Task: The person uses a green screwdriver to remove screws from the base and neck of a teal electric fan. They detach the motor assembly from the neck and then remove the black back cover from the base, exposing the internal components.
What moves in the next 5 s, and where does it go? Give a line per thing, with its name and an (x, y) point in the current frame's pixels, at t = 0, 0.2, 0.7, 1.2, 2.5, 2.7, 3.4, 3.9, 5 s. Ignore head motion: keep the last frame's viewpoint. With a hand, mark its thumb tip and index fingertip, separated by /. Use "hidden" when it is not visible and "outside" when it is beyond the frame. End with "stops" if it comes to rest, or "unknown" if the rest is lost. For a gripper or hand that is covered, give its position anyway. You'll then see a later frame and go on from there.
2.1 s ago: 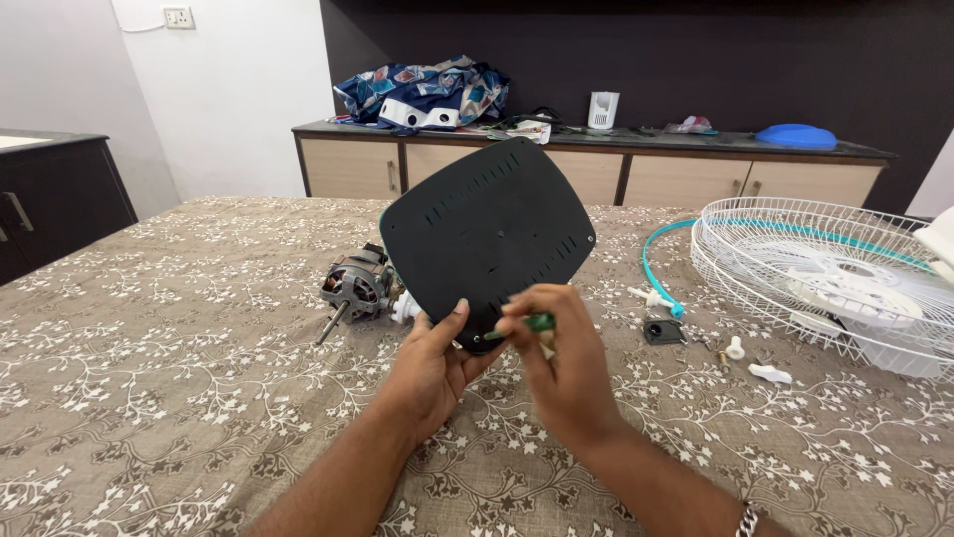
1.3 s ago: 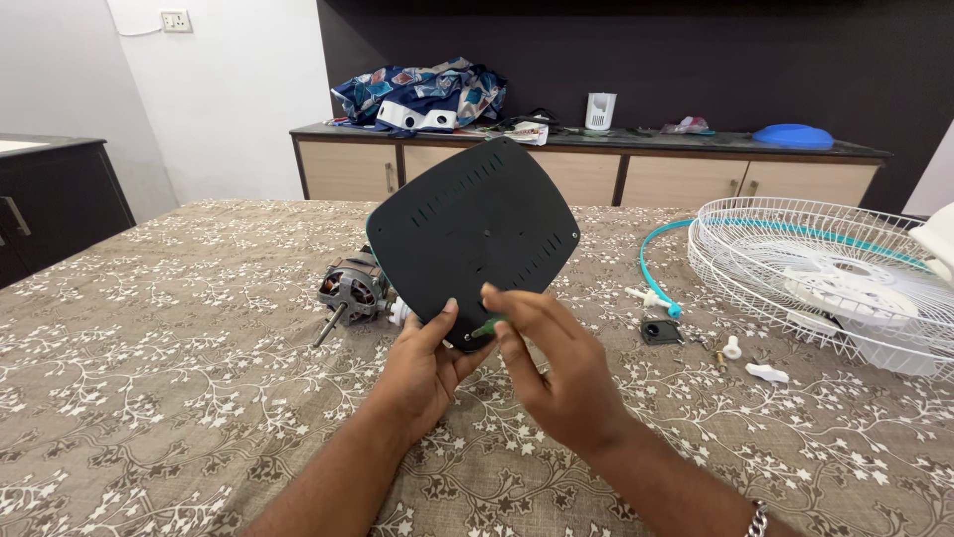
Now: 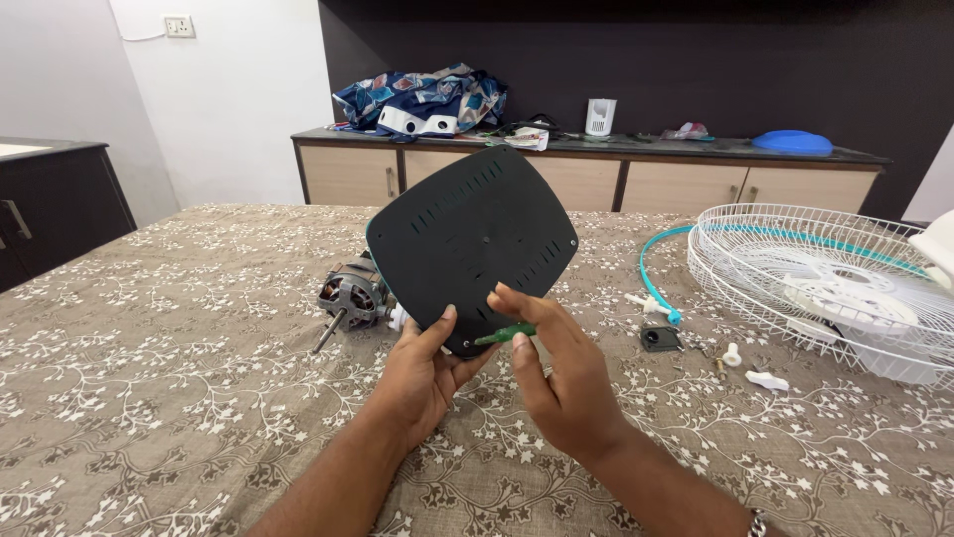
green screwdriver: (507, 333) (506, 336) (523, 332) (504, 354) (501, 354) (496, 358) (537, 337) (701, 333) hidden
black vented base cover: (473, 246) (473, 245) (482, 251) (511, 272) (520, 284) (518, 284) (495, 285) (460, 281) (442, 258)
teal fan base: hidden hidden (384, 251) (428, 275) (441, 283) (440, 283) (411, 265) (386, 200) hidden
small silver screw: (467, 343) (469, 342) (472, 349) (474, 369) (463, 374) hidden hidden hidden hidden
small silver screw: (572, 243) (573, 241) (579, 255) (590, 299) (586, 323) (585, 322) (552, 339) (531, 349) hidden
left hand: (448, 308)/(457, 302) (450, 308)/(456, 297) (454, 315)/(460, 306) (469, 325)/(468, 315) (421, 295)/(492, 314) (419, 300)/(488, 313) (428, 297)/(430, 303) (378, 296)/(378, 311) (361, 295)/(364, 299)
right hand: (514, 343)/(502, 295) (490, 348)/(485, 301) (489, 341)/(495, 330) (478, 372)/(484, 362) (466, 379)/(485, 361) (467, 377)/(479, 371) (519, 367)/(525, 355) (685, 361)/(687, 357) (536, 302)/(527, 316)

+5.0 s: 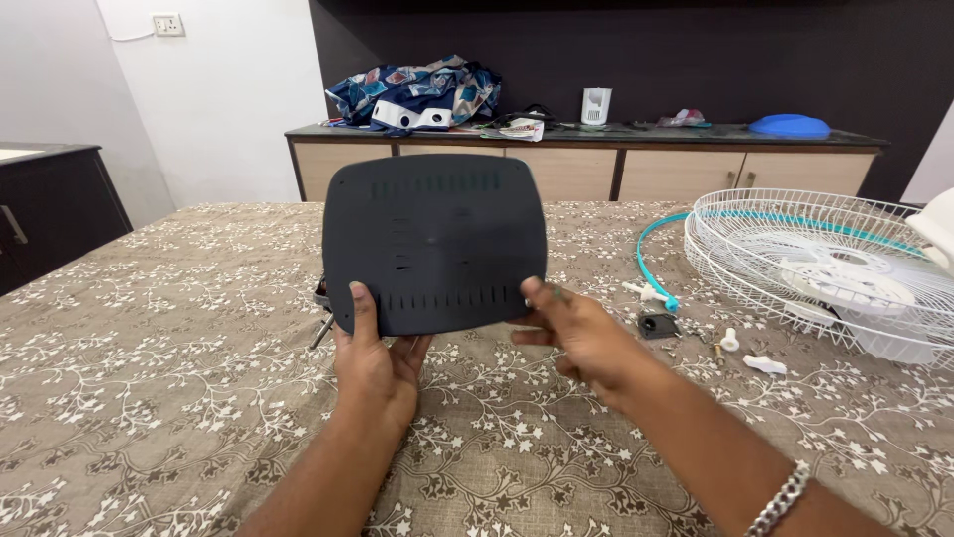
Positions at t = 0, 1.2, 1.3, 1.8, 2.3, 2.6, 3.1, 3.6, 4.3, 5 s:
green screwdriver: hidden (602, 295) (596, 312) (570, 334) (569, 333) (571, 333) (569, 331) (560, 328) (549, 298) (553, 314)
black vented base cover: (435, 245) (399, 253) (406, 250) (399, 251) (399, 254) (396, 254) (398, 256) (400, 256) (396, 256) (409, 250)
small silver screw: hidden (513, 282) (518, 286) (515, 290) (514, 296) (514, 292) (514, 294) (516, 296) (512, 295) (511, 310)
left hand: (354, 284)/(358, 289) (492, 297)/(470, 280) (495, 300)/(486, 286) (491, 303)/(486, 291) (493, 308)/(491, 295) (488, 307)/(484, 295) (490, 308)/(486, 297) (491, 310)/(487, 296) (488, 311)/(490, 300) (467, 285)/(478, 288)
right hand: (531, 287)/(523, 301) (556, 292)/(561, 300) (555, 299)/(560, 305) (533, 318)/(542, 317) (532, 319)/(539, 320) (535, 314)/(542, 316) (532, 309)/(541, 313) (522, 312)/(535, 313) (518, 304)/(544, 288) (531, 321)/(530, 311)

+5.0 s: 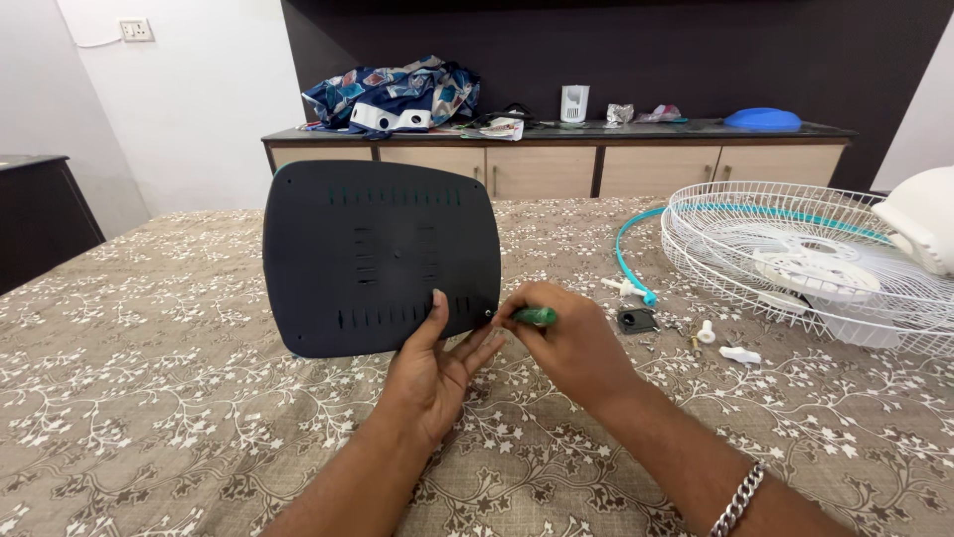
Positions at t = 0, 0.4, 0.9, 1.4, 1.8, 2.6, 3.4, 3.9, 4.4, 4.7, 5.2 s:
green screwdriver: (529, 316) (532, 327) (508, 325) (500, 327) (496, 330) (509, 311) (511, 305) (532, 294) (539, 290) (536, 296) (537, 297)
black vented base cover: (383, 257) (379, 258) (348, 278) (336, 291) (338, 291) (353, 281) (367, 263) stops
left hand: (443, 290)/(455, 292) (469, 303)/(463, 296) (462, 304)/(464, 305) (449, 299)/(458, 306) (453, 300)/(461, 309) (471, 305)/(471, 312) (424, 291)/(437, 303) (425, 286)/(434, 300) (447, 290)/(436, 289) stops
right hand: (507, 324)/(506, 314) (514, 338)/(505, 322) (488, 329)/(475, 304) (484, 322)/(480, 307) (483, 325)/(481, 313) (480, 319)/(516, 268) (509, 320)/(502, 282) (532, 295)/(546, 283) (535, 292)/(544, 281) (530, 294)/(544, 290) (531, 296)/(541, 293)

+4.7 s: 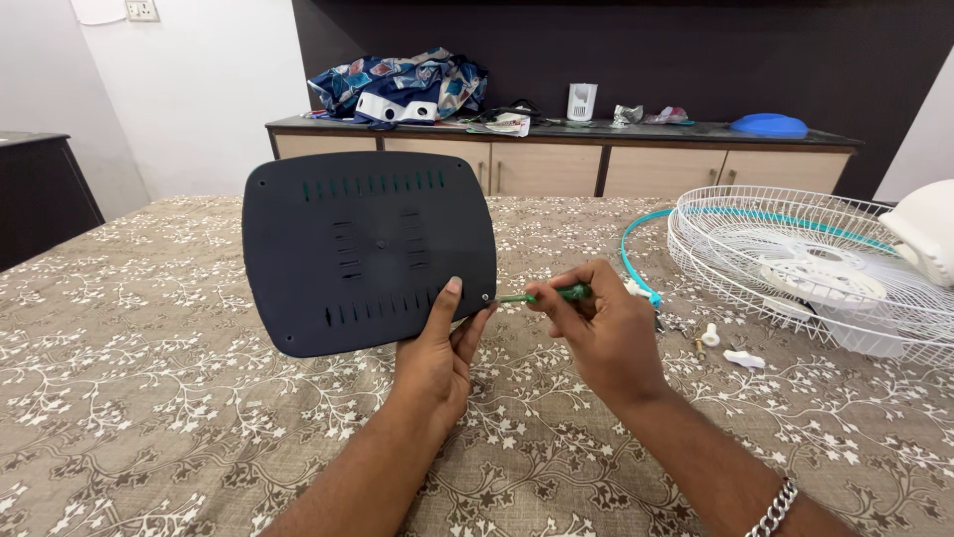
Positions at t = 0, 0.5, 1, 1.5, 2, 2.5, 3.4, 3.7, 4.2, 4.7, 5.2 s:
green screwdriver: (546, 295) (547, 297) (545, 298) (538, 294) (520, 293) (524, 289) (522, 300) (517, 301) (523, 295) (517, 290) (523, 295)
right hand: (540, 294)/(554, 290) (541, 295)/(551, 293) (539, 295)/(547, 288) (526, 300)/(534, 279) (519, 310)/(510, 261) (522, 306)/(521, 257) (522, 307)/(519, 266) (527, 316)/(516, 268) (526, 306)/(521, 270) stops

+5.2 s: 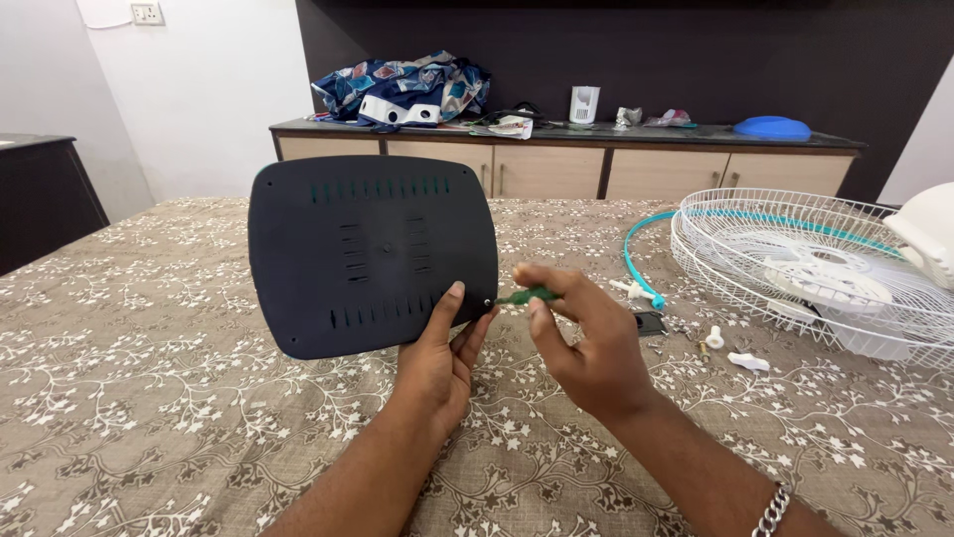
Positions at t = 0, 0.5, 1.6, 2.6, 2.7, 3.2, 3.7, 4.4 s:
green screwdriver: (526, 295) (521, 303) (520, 296) (526, 293) (526, 298) (523, 310) (562, 291) (545, 324)
black vented base cover: (374, 254) (376, 254) (379, 252) (375, 253) (379, 252) (377, 255) (377, 253) (415, 253)
left hand: (461, 288)/(452, 286) (462, 291)/(451, 286) (463, 291)/(450, 287) (462, 291)/(451, 287) (464, 291)/(451, 284) (462, 291)/(449, 286) (464, 290)/(453, 284) (496, 308)/(487, 302)
right hand: (529, 307)/(525, 271) (527, 314)/(516, 275) (518, 313)/(513, 266) (525, 308)/(524, 262) (524, 308)/(518, 265) (517, 319)/(508, 293) (552, 297)/(539, 278) (514, 310)/(524, 337)

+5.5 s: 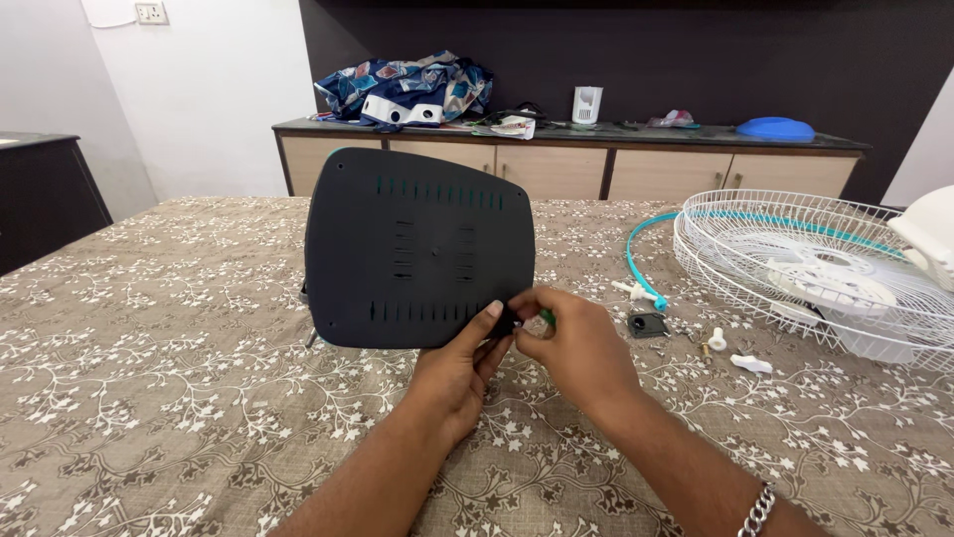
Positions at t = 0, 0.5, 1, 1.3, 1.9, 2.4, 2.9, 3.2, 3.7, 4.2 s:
green screwdriver: (547, 316) (548, 316) (652, 303) (686, 323) (649, 297) (544, 310) (566, 310) (571, 303) (593, 307) hidden
black vented base cover: (420, 251) (420, 251) (421, 253) (421, 256) (428, 257) (405, 271) (440, 287) (454, 284) (479, 285) (475, 306)
teal fan base: hidden hidden hidden hidden hidden hidden hidden hidden (499, 201) (471, 213)
left hand: (497, 308)/(490, 304) (498, 306)/(491, 305) (497, 311)/(481, 305) (492, 307)/(490, 304) (499, 309)/(488, 311) (473, 296)/(498, 335) (370, 298)/(315, 274) (375, 310)/(339, 297) (417, 280)/(374, 285) (395, 318)/(367, 308)
right hand: (516, 337)/(518, 308) (512, 329)/(519, 319) (621, 322)/(623, 319) (657, 345)/(658, 339) (603, 299)/(615, 310) (513, 299)/(510, 301) (527, 320)/(543, 311) (533, 303)/(554, 306) (541, 310)/(564, 311) (580, 283)/(574, 312)

